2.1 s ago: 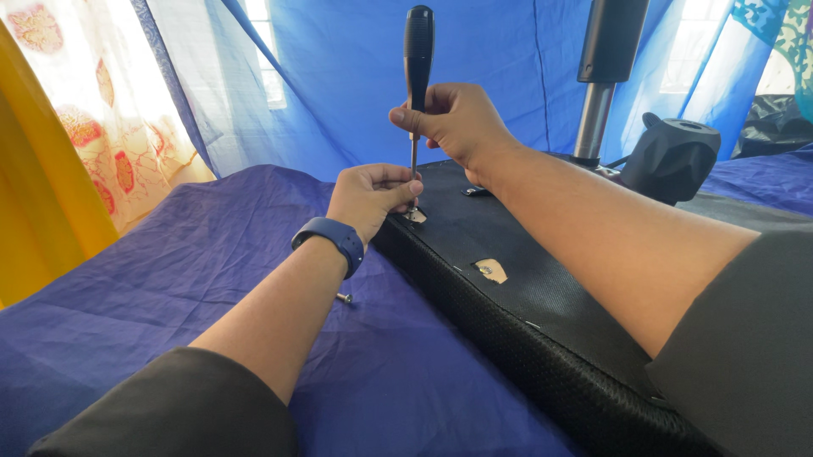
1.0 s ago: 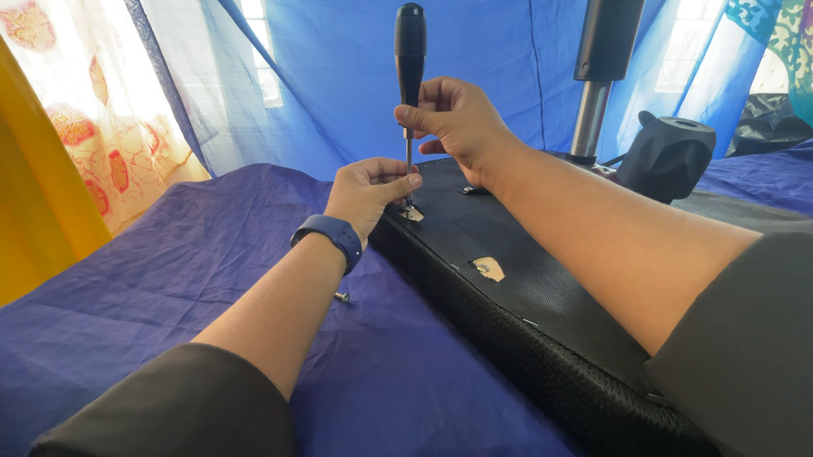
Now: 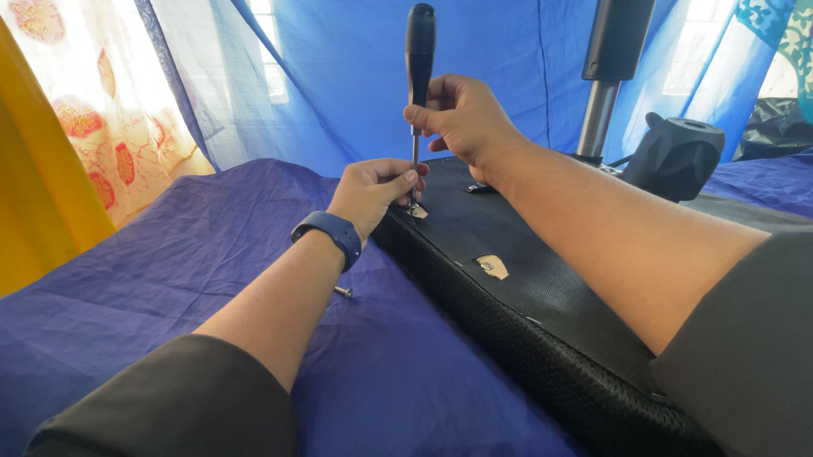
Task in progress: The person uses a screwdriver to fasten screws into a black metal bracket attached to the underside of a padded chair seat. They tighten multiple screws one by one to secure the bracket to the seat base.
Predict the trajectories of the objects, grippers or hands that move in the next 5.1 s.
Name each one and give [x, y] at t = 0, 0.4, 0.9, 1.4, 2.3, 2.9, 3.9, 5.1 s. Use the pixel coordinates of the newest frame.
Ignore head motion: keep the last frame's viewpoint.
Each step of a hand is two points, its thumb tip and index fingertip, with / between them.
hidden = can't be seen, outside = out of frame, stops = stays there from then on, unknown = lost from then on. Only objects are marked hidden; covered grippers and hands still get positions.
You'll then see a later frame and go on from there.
right hand: [405, 110]/[414, 107] [406, 104]/[404, 95] [412, 102]/[408, 101] [410, 99]/[404, 96] [399, 116]/[413, 117] [392, 120]/[420, 109] [397, 111]/[411, 106] [403, 109]/[432, 105]

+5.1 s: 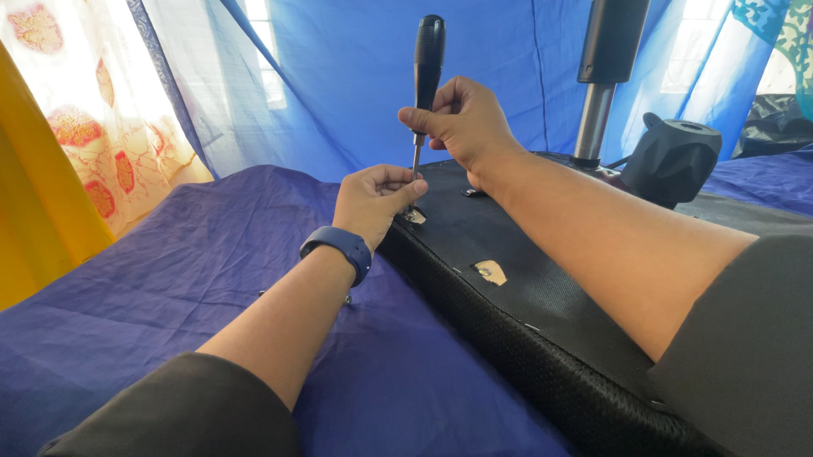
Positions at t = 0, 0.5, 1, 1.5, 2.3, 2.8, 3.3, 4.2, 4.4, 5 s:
right hand: [401, 115]/[431, 111] [404, 114]/[405, 113] [409, 103]/[401, 98] [396, 110]/[401, 108] [394, 132]/[406, 122] [394, 119]/[406, 112] [404, 117]/[402, 115] [396, 130]/[407, 122] [394, 131]/[416, 119] [394, 122]/[413, 115]

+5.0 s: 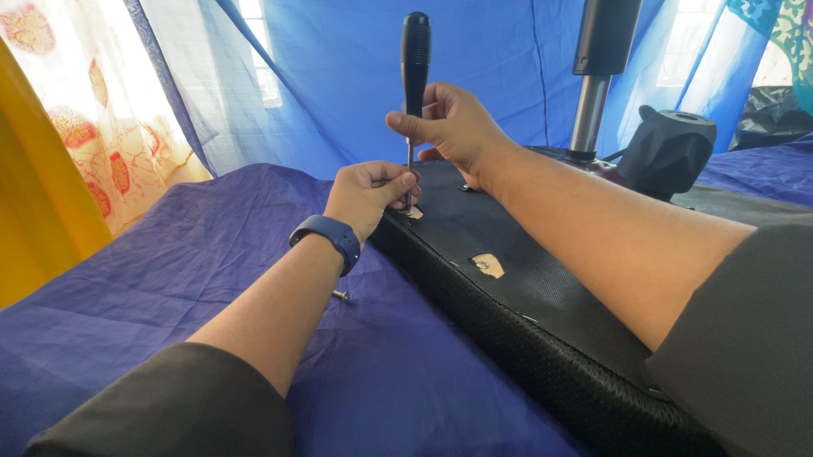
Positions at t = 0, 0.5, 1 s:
right hand: [391, 120]/[410, 113] [381, 127]/[425, 119] [387, 122]/[406, 95]

